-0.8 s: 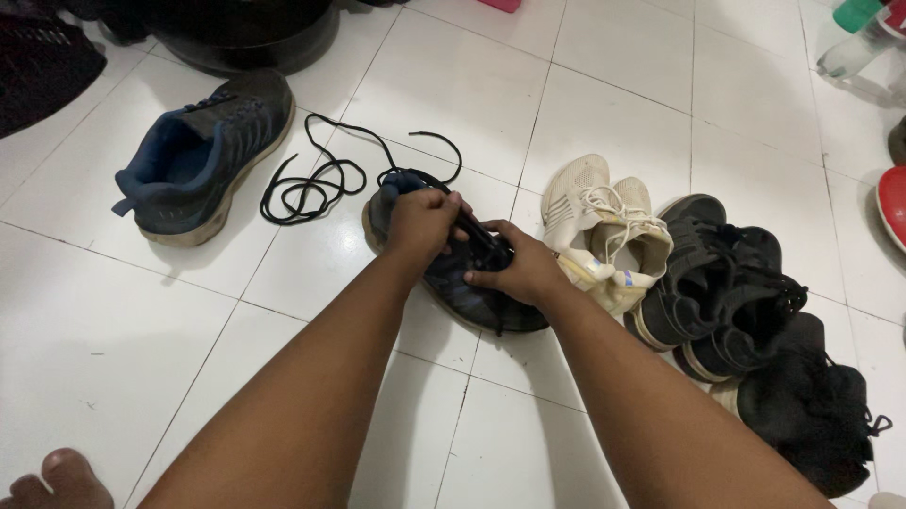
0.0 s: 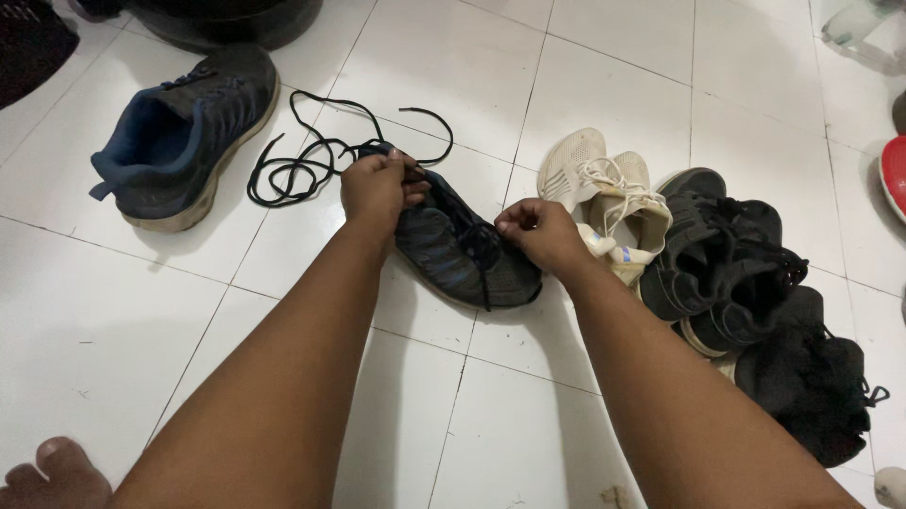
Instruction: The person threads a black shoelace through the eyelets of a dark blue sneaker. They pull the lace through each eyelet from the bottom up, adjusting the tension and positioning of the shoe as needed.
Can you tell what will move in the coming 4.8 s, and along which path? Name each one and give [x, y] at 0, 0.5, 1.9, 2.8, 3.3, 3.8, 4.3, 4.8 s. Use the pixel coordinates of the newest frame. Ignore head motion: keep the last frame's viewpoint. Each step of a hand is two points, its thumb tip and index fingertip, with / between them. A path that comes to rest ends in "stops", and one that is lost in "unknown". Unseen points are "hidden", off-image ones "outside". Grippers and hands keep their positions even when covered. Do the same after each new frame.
black shoelace: [474, 233] [464, 228] [473, 228] [467, 236] [460, 225] [466, 222] [489, 155] [522, 156]
left hand: [396, 149]/[416, 165] [373, 142]/[395, 160] [373, 98]/[396, 115] [446, 207]/[431, 189] [394, 132]/[379, 129] [462, 222]/[448, 219] [490, 130]/[496, 126] [444, 214]/[462, 214]
right hand: [496, 231]/[499, 223] [506, 226]/[509, 241] [463, 304]/[510, 214] [471, 295]/[500, 242] [468, 289]/[497, 238] [457, 232]/[467, 197] [501, 163]/[472, 160] [587, 55]/[550, 46]

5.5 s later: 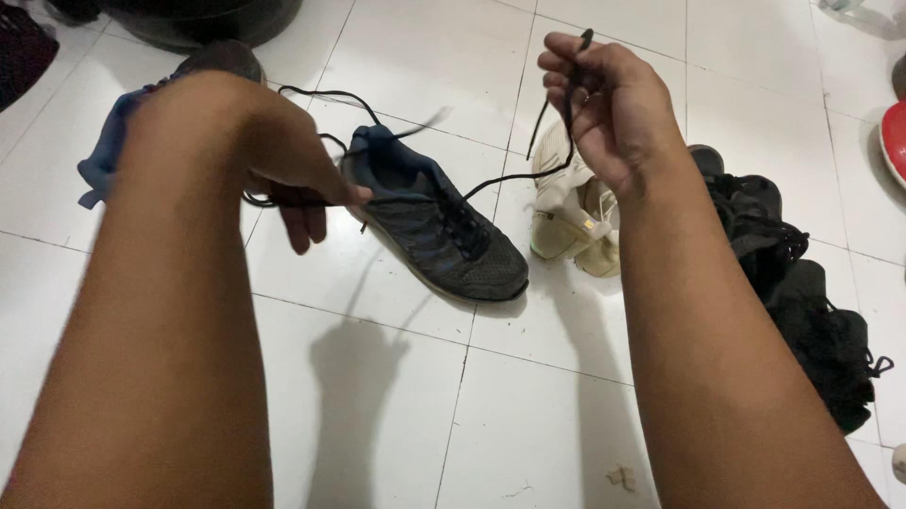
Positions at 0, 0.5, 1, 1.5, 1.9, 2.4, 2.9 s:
black shoelace: [510, 177] [504, 161] [526, 188] [480, 209] [463, 212] stops
left hand: [356, 207]/[309, 252] [504, 85]/[496, 134] [523, 219]/[510, 236] [445, 212]/[430, 202] [444, 222]/[437, 217] [448, 194]/[447, 206] [446, 198]/[448, 210]
right hand: [598, 49]/[564, 39] [490, 118]/[475, 145] [530, 86]/[490, 118] [474, 163]/[459, 163] [467, 212]/[470, 203] stops

